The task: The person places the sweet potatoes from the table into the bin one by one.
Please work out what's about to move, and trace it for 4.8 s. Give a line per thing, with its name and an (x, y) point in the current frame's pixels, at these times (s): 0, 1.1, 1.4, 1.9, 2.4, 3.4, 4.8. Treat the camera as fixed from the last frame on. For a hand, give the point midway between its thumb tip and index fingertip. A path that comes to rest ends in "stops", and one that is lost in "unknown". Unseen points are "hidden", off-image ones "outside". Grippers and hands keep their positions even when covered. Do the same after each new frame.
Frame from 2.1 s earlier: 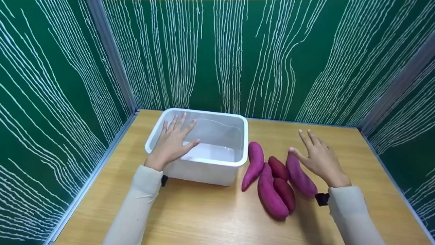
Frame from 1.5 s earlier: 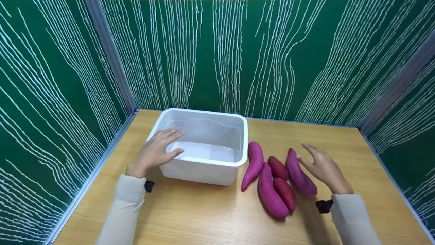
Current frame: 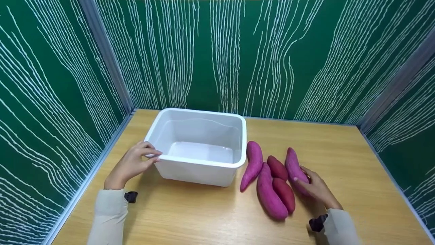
purple sweet potato with a red tip: (296, 173) (298, 172) (298, 172) (299, 172) (299, 171) (298, 172) (291, 149)
right hand: (306, 170) (308, 171) (308, 170) (308, 170) (309, 170) (308, 171) (302, 148)

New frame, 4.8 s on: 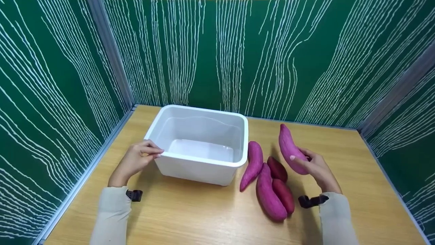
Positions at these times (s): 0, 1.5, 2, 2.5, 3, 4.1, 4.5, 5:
purple sweet potato with a red tip: (292, 150) (260, 129) (249, 126) (238, 126) (230, 127) (225, 125) (222, 127) (222, 131)
right hand: (303, 150) (270, 129) (258, 126) (249, 125) (240, 126) (234, 125) (232, 127) (232, 129)

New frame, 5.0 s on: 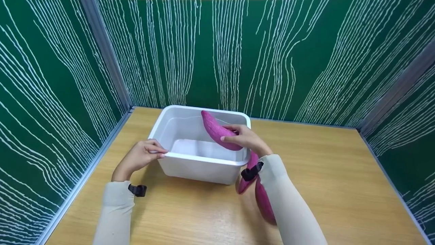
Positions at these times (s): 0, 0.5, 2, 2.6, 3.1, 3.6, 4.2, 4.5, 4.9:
purple sweet potato with a red tip: (220, 133) (206, 150) hidden hidden hidden hidden hidden hidden hidden
right hand: (230, 131) (233, 131) (264, 134) (280, 145) (285, 153) (286, 160) (285, 163) stops

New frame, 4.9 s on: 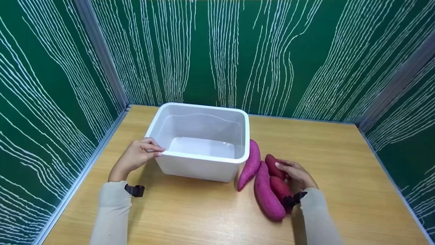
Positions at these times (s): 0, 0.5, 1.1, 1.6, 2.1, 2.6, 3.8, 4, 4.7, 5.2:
small dark red sweet potato: (275, 167) (274, 167) (275, 167) (275, 167) (276, 165) (276, 157) (270, 141) (268, 139) (262, 132) (255, 126)
right hand: (283, 161) (283, 161) (283, 161) (283, 161) (286, 159) (287, 152) (280, 135) (278, 133) (272, 126) (263, 121)

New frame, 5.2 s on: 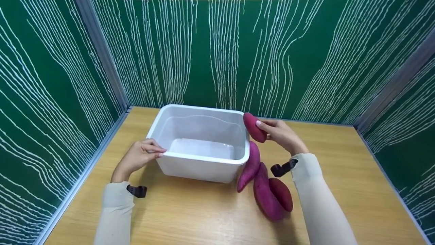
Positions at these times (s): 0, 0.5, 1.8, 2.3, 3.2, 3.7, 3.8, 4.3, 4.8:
small dark red sweet potato: (255, 127) (245, 125) (231, 124) (230, 124) (220, 150) stops
right hand: (263, 122) (253, 119) (239, 119) (238, 120) (240, 122) (242, 122) (242, 122) (250, 122) (259, 124)

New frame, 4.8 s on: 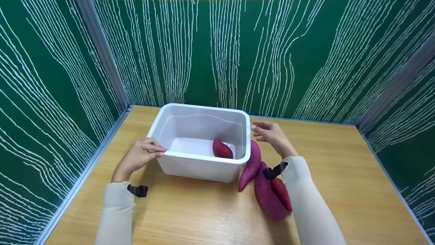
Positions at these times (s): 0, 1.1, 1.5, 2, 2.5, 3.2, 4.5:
right hand: (260, 124) (266, 141) (267, 145) (265, 148) (265, 149) (265, 149) (269, 146)

